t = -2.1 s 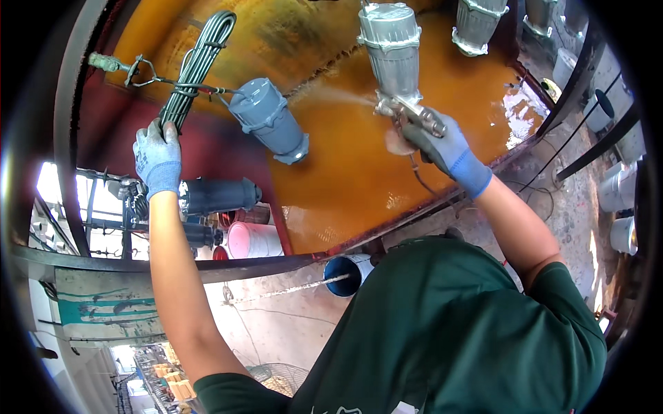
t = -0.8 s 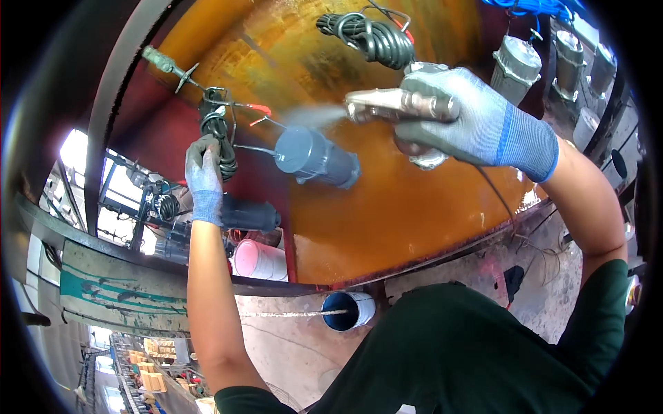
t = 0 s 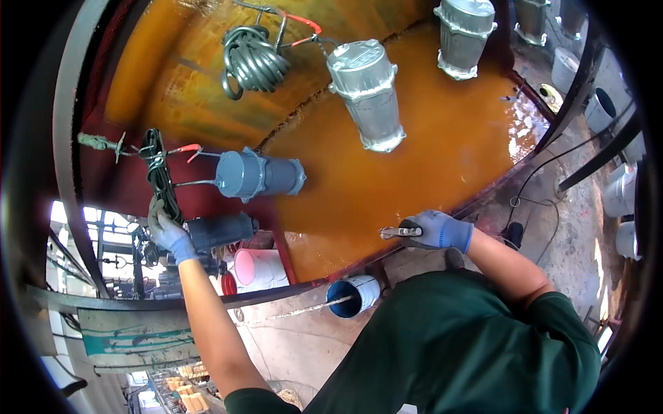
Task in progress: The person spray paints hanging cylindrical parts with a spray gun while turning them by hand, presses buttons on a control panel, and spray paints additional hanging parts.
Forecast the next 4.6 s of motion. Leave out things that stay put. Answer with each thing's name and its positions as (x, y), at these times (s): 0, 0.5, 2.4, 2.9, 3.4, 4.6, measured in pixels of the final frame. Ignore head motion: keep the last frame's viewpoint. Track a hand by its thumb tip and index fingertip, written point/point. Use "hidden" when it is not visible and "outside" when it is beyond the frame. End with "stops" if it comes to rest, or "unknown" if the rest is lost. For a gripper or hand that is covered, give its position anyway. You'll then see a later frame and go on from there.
metal spray gun: (400, 233) (493, 232) (487, 188) (504, 166) (503, 155) (493, 174)
gray cylindrical pump with coiled black cable: (259, 175) (275, 180) stops
gray cylindrical pump with coiled black cable: (367, 94) (367, 94) (372, 114) (374, 107) (365, 99) (355, 101)
left hand: (158, 211)/(158, 200) (187, 217)/(164, 199) outside outside (241, 74)/(226, 55) (194, 94)/(187, 88)
right hand: (407, 243)/(407, 232) (485, 238)/(490, 236) (489, 204)/(494, 199) (502, 186)/(504, 180) (501, 172)/(504, 169) (498, 183)/(497, 182)

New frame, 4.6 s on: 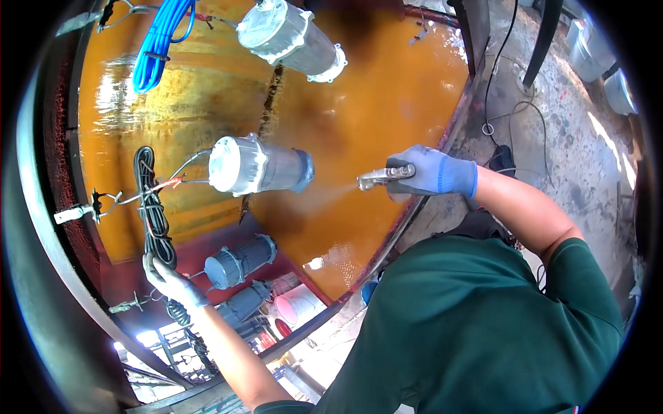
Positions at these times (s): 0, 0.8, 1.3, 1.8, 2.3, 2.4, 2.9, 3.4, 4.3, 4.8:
metal spray gun: (385, 177) (406, 161) (398, 174) (400, 160) (401, 179) (406, 161) (409, 182) (417, 185) (406, 183) (402, 179)
gray cylindrical pump with coiled black cable: (260, 168) (261, 161) (258, 163) (256, 164) (260, 161) (260, 161) (257, 169) (259, 180) (260, 178) (262, 184)
left hand: (152, 260)/(147, 253) (164, 257)/(154, 251) (167, 253)/(154, 247) (169, 249)/(155, 243) (167, 251)/(153, 245) (166, 251)/(153, 247) (158, 248)/(153, 248) (152, 239)/(143, 235) (137, 140)/(124, 137) (136, 135)/(142, 135)
right hand: (392, 185)/(396, 180) (405, 182)/(406, 175) (402, 185)/(403, 175) (399, 191)/(401, 181) (402, 196)/(405, 189) (403, 186)/(406, 181) (414, 192)/(414, 182) (420, 198)/(419, 188) (407, 193)/(411, 190) (407, 198)/(409, 192)

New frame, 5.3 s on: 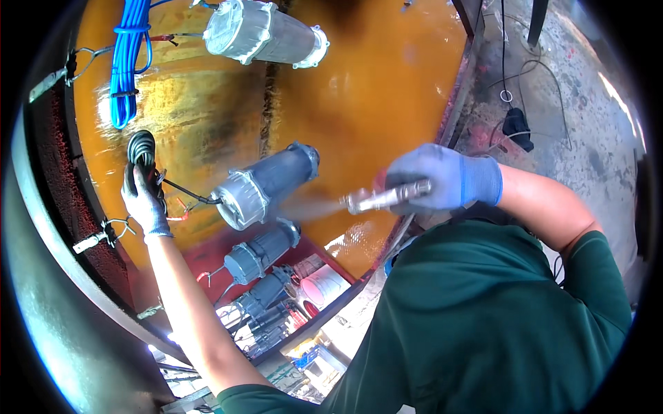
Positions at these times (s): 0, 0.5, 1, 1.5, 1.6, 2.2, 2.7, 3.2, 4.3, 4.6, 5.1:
metal spray gun: (387, 197) (390, 162) (397, 185) (374, 161) (369, 199) (374, 175) (390, 165) (390, 178) (364, 157) (357, 165) (374, 163)
gray cylindrical pump with coiled black cable: (266, 184) (261, 184) (262, 185) (263, 183) (262, 181) (259, 173) (260, 175) (258, 174) (263, 164) stops
left hand: (136, 169)/(133, 163) (137, 176)/(130, 171) (132, 191)/(132, 182) (133, 222)/(139, 210) (137, 230)/(144, 216) (150, 247)/(151, 235) (152, 251)/(152, 239) (159, 265)/(159, 248) (166, 268)/(166, 262) stops
right hand: (395, 200)/(397, 184) (394, 186)/(399, 174) (404, 191)/(406, 179) (381, 191)/(384, 175) (379, 207)/(378, 189) (381, 193)/(379, 177) (398, 191)/(396, 178) (398, 184)/(401, 175) (370, 173)/(377, 158) (365, 179)/(369, 164) (382, 170)/(384, 158)

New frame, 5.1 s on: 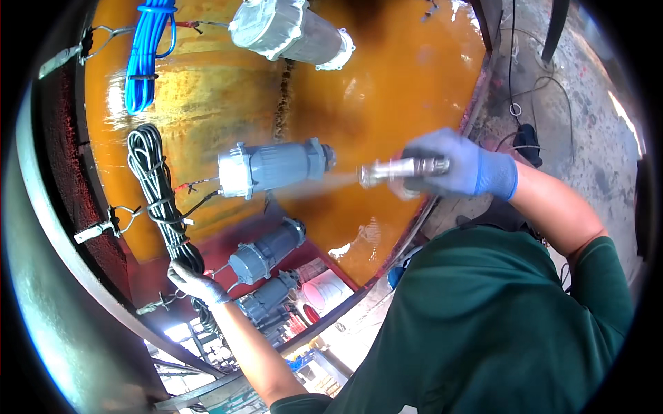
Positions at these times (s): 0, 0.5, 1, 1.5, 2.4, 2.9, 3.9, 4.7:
metal spray gun: (402, 170) (433, 156) (421, 158) (427, 133) (410, 149) (387, 189) (386, 143) (308, 179)
gray cylindrical pump with coiled black cable: (275, 168) (278, 163) (276, 161) (277, 167) (275, 168) (253, 175) (257, 174) (262, 192)
left hand: (172, 265)/(172, 260) (173, 262)/(173, 254) (171, 256)/(173, 247) (166, 255)/(167, 244) (143, 220)/(137, 200) (161, 249)/(155, 233) (179, 253)/(169, 248) (426, 293)/(429, 295)
right hand: (410, 177)/(411, 166) (437, 179)/(439, 164) (428, 163)/(432, 156) (425, 162)/(429, 154) (415, 170)/(420, 160) (400, 201)/(398, 184) (398, 170)/(400, 151) (333, 200)/(315, 165)

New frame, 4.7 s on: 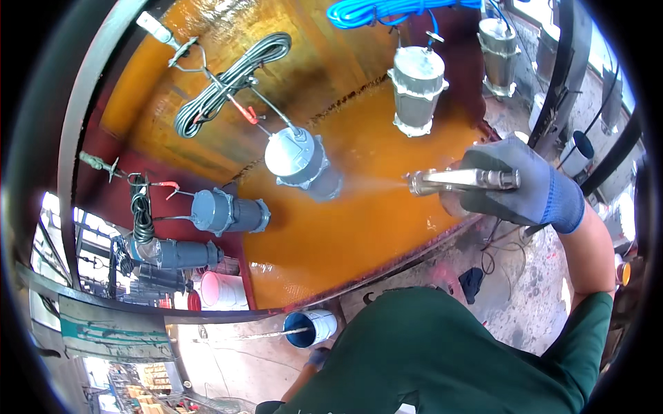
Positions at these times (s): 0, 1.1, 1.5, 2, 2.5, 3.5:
metal spray gun: (460, 181) (336, 150) (403, 210) (424, 264) (467, 225) (398, 166)
left hand: (330, 347)/(330, 350) (328, 341)/(330, 343) (316, 296)/(317, 292) (288, 43)/(274, 14) (292, 31)/(282, 27) (291, 59)/(291, 47)
right hand: (468, 199)/(468, 178) (343, 185)/(353, 167) (406, 231)/(422, 228) (425, 280)/(427, 265) (460, 245)/(463, 229) (404, 192)/(410, 162)

